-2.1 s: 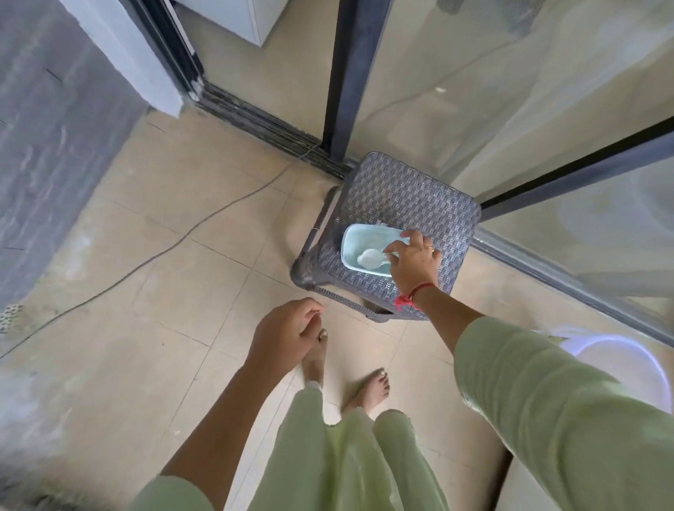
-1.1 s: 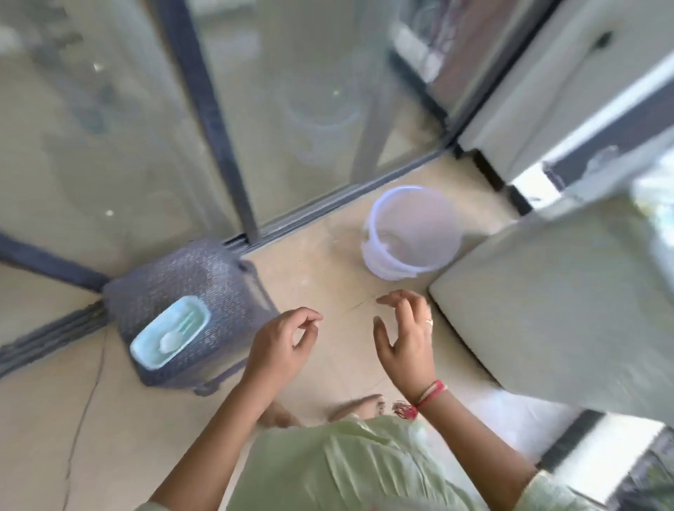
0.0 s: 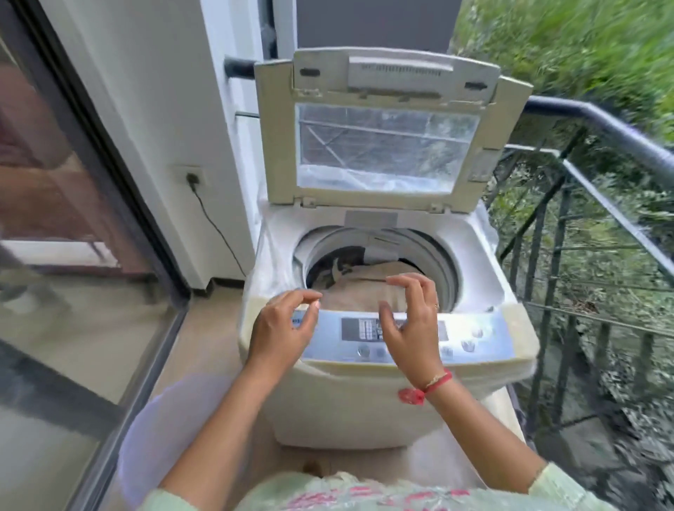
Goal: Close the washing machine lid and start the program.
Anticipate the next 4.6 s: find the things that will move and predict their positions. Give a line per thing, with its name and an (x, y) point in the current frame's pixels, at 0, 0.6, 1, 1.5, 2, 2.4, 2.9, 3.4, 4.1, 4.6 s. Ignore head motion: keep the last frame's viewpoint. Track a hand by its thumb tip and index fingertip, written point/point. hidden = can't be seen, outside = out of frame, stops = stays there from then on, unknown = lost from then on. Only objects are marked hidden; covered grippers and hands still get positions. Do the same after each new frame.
washing machine lid with glass window: (383, 145) (383, 145) (383, 145) (375, 144) (386, 168) (387, 209) (380, 243) stops
left hand: (315, 302)/(318, 298) (356, 131)/(349, 96) (366, 46)/(341, 25) (366, 53)/(341, 49) (370, 123)/(344, 104) (362, 233)/(336, 204) (353, 304)/(328, 277) (352, 305)/(330, 269) (354, 332)/(335, 290) (350, 336)/(334, 296)
right hand: (386, 300)/(387, 282) (402, 140)/(418, 119) (398, 41)/(414, 27) (400, 43)/(403, 64) (404, 119)/(424, 138) (395, 223)/(415, 228) (382, 297)/(401, 305) (377, 322)/(401, 294) (403, 353)/(415, 322) (466, 402)/(485, 350)

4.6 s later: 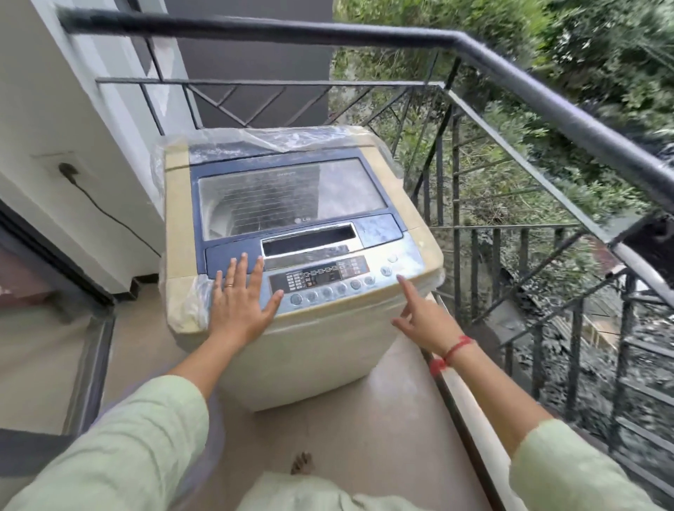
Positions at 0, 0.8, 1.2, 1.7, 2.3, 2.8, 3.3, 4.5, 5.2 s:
right hand: (391, 318)/(399, 271) (399, 285)/(390, 252) (401, 280)/(388, 254) (401, 280)/(386, 255) (325, 346)/(322, 300) (299, 343)/(293, 290) (307, 350)/(293, 292) (342, 334)/(342, 280) (359, 329)/(357, 278)

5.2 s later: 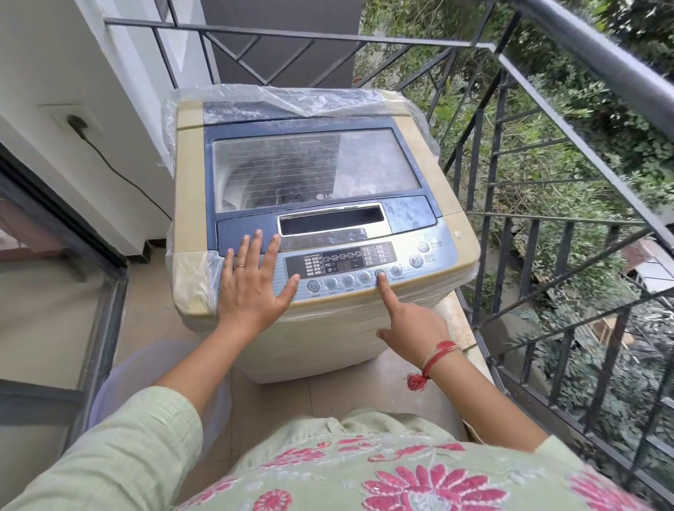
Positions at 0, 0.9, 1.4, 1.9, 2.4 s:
right hand: (380, 324)/(383, 267) (392, 319)/(393, 266) (407, 304)/(412, 263) (412, 298)/(411, 255) (341, 370)/(343, 370)

